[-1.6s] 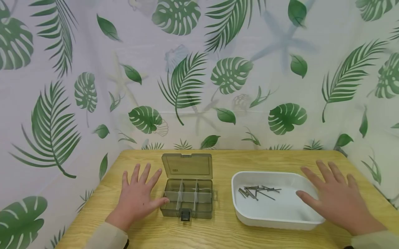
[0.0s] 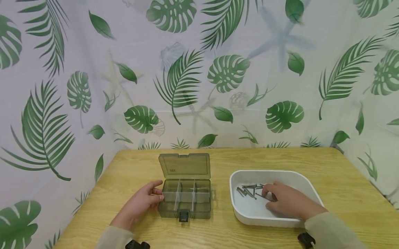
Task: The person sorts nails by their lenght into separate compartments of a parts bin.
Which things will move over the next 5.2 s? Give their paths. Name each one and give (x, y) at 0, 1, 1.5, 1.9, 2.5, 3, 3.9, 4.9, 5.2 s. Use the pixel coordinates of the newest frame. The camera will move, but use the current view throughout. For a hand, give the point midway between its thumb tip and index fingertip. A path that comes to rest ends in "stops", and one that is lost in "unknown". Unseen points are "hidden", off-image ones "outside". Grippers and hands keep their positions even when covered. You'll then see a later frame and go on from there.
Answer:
long metal nail: (262, 196) (263, 205) (265, 193) (256, 185) (233, 187) (221, 194) (200, 206) stops
right hand: (265, 196) (272, 199) (269, 190) (260, 185) (235, 181) (216, 185) (219, 184) (266, 186) (269, 189)

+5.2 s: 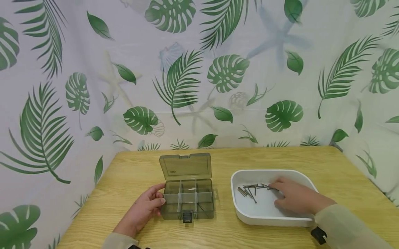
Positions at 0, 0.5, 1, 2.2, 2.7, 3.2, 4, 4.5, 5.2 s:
long metal nail: hidden (278, 193) (276, 201) (259, 185) (239, 186) (227, 194) (208, 207) stops
right hand: (270, 188) (275, 191) (277, 196) (260, 179) (241, 180) (217, 185) (212, 188) (228, 185) (263, 188)

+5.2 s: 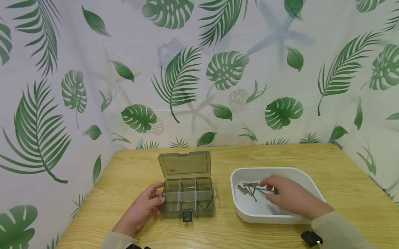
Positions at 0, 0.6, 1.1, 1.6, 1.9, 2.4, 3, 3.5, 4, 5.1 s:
long metal nail: (266, 190) (264, 189) (269, 198) (270, 198) (269, 190) (257, 188) (227, 187) hidden hidden (203, 205)
right hand: (262, 186) (269, 191) (274, 196) (274, 194) (269, 186) (257, 183) (230, 182) (213, 185) (210, 187) (253, 184)

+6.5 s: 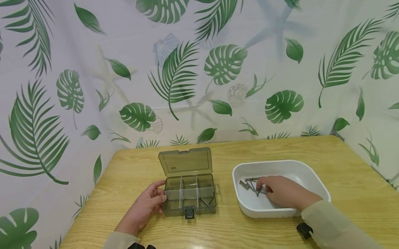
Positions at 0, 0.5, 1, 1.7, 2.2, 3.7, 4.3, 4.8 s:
long metal nail: (262, 193) (263, 193) (264, 191) (250, 180) (223, 177) (209, 205) stops
right hand: (263, 187) (263, 187) (263, 185) (251, 176) (227, 171) (222, 171) (248, 176) (254, 186)

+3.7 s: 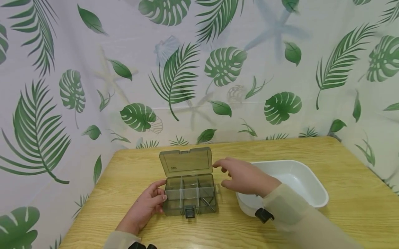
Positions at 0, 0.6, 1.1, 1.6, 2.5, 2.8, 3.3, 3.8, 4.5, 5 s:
long metal nail: (254, 189) (254, 189) (254, 189) (256, 191) (257, 193) (261, 194) (266, 199) (261, 191) (241, 182) (221, 180)
right hand: (222, 170) (248, 176) (253, 186) (257, 189) (257, 185) (260, 186) (266, 193) (261, 186) (242, 177) (224, 175)

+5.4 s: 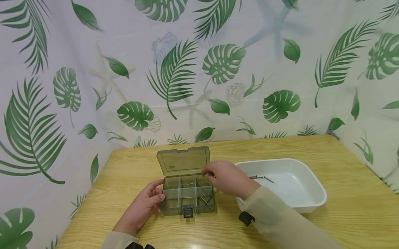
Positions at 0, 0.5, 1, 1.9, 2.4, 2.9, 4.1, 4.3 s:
long metal nail: (257, 178) (257, 178) (257, 178) (257, 178) (257, 178) (257, 178) (261, 191) (261, 187)
right hand: (210, 171) (205, 170) (213, 174) (250, 174) (258, 179) (262, 180) (267, 186) (264, 183)

